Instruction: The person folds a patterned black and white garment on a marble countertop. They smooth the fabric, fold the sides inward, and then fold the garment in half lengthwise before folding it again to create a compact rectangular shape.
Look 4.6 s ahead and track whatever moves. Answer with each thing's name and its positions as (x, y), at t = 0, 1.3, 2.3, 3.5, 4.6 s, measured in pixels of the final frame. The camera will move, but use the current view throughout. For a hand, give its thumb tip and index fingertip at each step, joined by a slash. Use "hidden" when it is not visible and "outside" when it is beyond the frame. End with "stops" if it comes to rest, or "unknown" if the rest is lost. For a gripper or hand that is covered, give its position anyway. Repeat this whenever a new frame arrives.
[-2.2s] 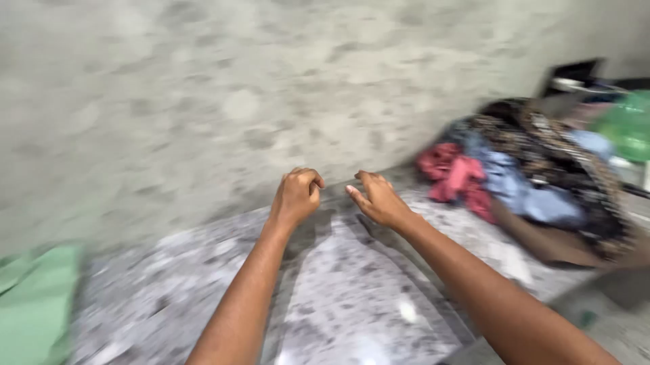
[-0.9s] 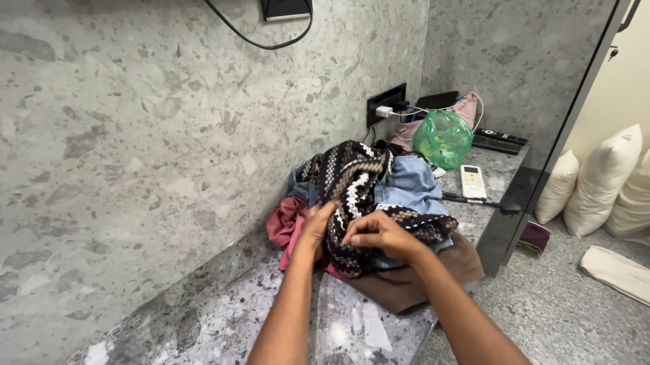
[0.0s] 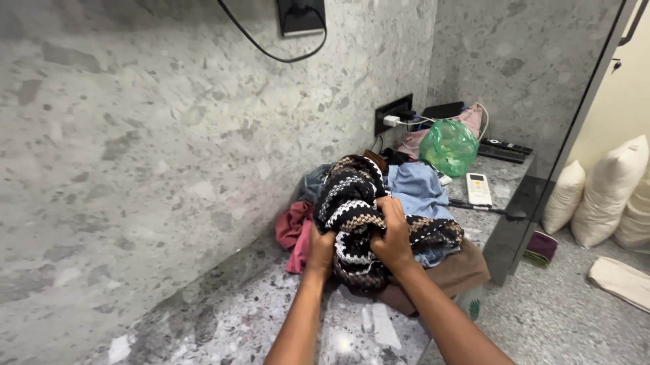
black, white and brown patterned garment: (357, 223) outside outside outside outside
left hand: (339, 222)/(336, 202) outside outside outside outside
right hand: (381, 228)/(376, 205) (130, 332)/(118, 313) outside/(99, 339) (123, 311)/(115, 306) (103, 328)/(99, 318)

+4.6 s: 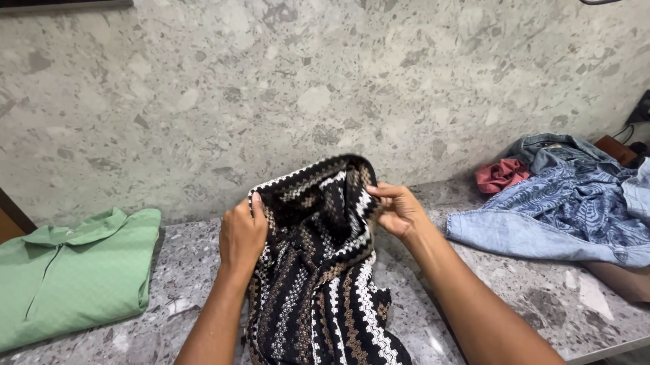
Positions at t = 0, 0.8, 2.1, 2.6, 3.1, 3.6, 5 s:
black, white and brown patterned garment: (317, 269) (321, 284) (309, 279) (306, 277) (319, 265) (312, 273) (326, 269)
left hand: (257, 194)/(256, 211) (332, 216)/(307, 220) (299, 228)/(293, 202) (290, 221)/(284, 197) (308, 236)/(289, 225) (279, 234)/(269, 212) (280, 245)/(270, 243)
right hand: (370, 188)/(365, 181) (331, 246)/(307, 218) (326, 232)/(314, 214) (308, 223)/(310, 230) (359, 192)/(361, 204) (309, 241)/(334, 227) (367, 200)/(359, 203)

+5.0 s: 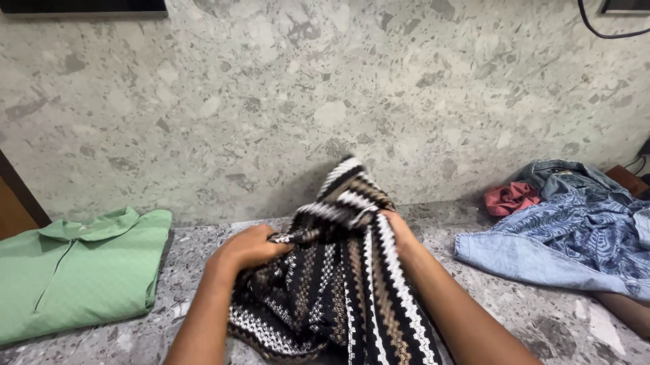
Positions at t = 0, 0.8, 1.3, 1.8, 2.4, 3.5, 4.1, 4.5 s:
black, white and brown patterned garment: (330, 279) (324, 272) (321, 249) (321, 255) (310, 246) (307, 240) (312, 257) (306, 261)
left hand: (288, 251)/(277, 249) (236, 234)/(251, 238) (222, 214)/(210, 184) (328, 255)/(306, 258) (273, 209)/(286, 185) (233, 200)/(243, 192) (301, 233)/(305, 238) (257, 229)/(237, 212)
right hand: (374, 213)/(366, 216) (393, 217)/(370, 174) (401, 203)/(401, 184) (389, 190)/(377, 190) (373, 213)/(375, 216) (368, 222)/(379, 223) (369, 208)/(367, 207) (338, 239)/(347, 232)

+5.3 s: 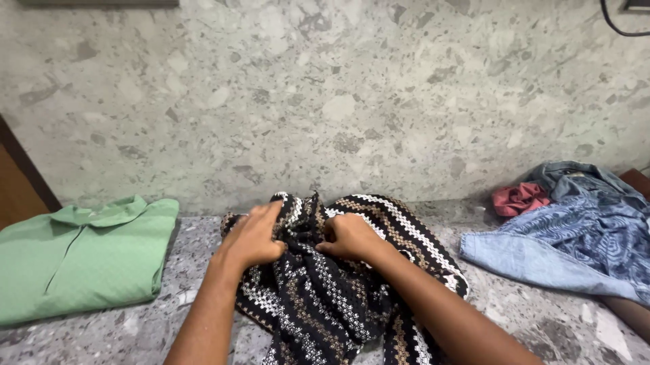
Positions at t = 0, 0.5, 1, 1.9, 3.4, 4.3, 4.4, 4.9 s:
left hand: (274, 246)/(275, 201) (237, 211)/(232, 211) (241, 215)/(238, 214) (287, 231)/(295, 194) (301, 238)/(311, 217) (301, 227)/(296, 220) (305, 229)/(298, 224) (313, 232)/(279, 222)
right hand: (318, 251)/(332, 239) (316, 240)/(328, 238) (326, 239)/(327, 233) (319, 241)/(313, 229) (331, 219)/(331, 219) (330, 226)/(349, 225) (327, 225)/(337, 214) (325, 228)/(334, 226)

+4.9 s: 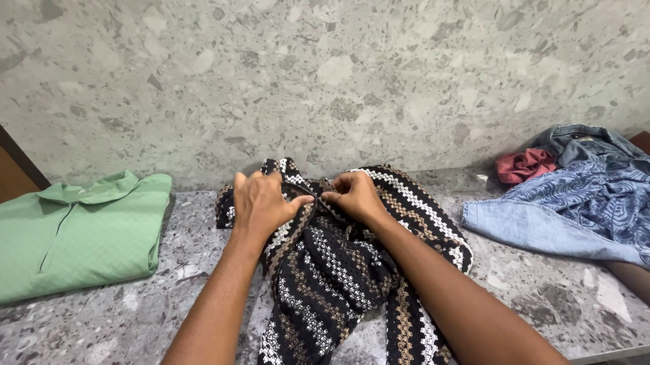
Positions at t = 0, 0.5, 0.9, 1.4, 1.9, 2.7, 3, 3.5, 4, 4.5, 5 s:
left hand: (311, 201)/(276, 192) (306, 204)/(304, 184) (310, 213)/(312, 210) (313, 222)/(307, 219) (317, 196)/(311, 196) (317, 201)/(314, 199) (314, 198)/(313, 192) (313, 198)/(310, 186) (318, 199)/(318, 195) (317, 199)/(312, 194) (311, 197)/(309, 193)
right hand: (324, 197)/(334, 195) (331, 194)/(325, 187) (342, 187)/(339, 192) (338, 204)/(338, 198) (322, 197)/(327, 194) (321, 204)/(328, 200) (326, 203)/(327, 198) (327, 202)/(331, 196) (328, 193)/(329, 185) (323, 196)/(324, 188) (323, 195)/(319, 187)

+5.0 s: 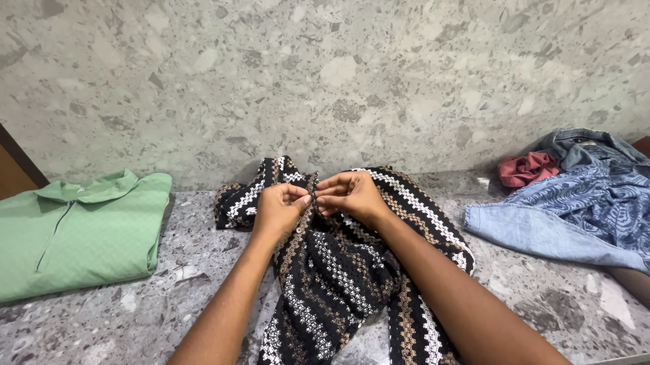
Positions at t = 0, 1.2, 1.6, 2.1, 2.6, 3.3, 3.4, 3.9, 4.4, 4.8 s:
left hand: (309, 199)/(308, 195) (308, 194)/(304, 194) (309, 194)/(305, 191) (316, 202)/(311, 196) (298, 196)/(298, 196) (298, 197)/(297, 201) (302, 194)/(301, 194) (315, 196)/(311, 194) (317, 205)/(312, 213) (299, 188)/(304, 206)
right hand: (322, 196)/(318, 188) (313, 201)/(315, 192) (312, 203)/(318, 204) (323, 197)/(325, 200) (331, 199)/(336, 202) (328, 194)/(336, 197) (329, 189)/(337, 196) (340, 202)/(335, 188) (332, 203)/(330, 198) (320, 218)/(317, 207)

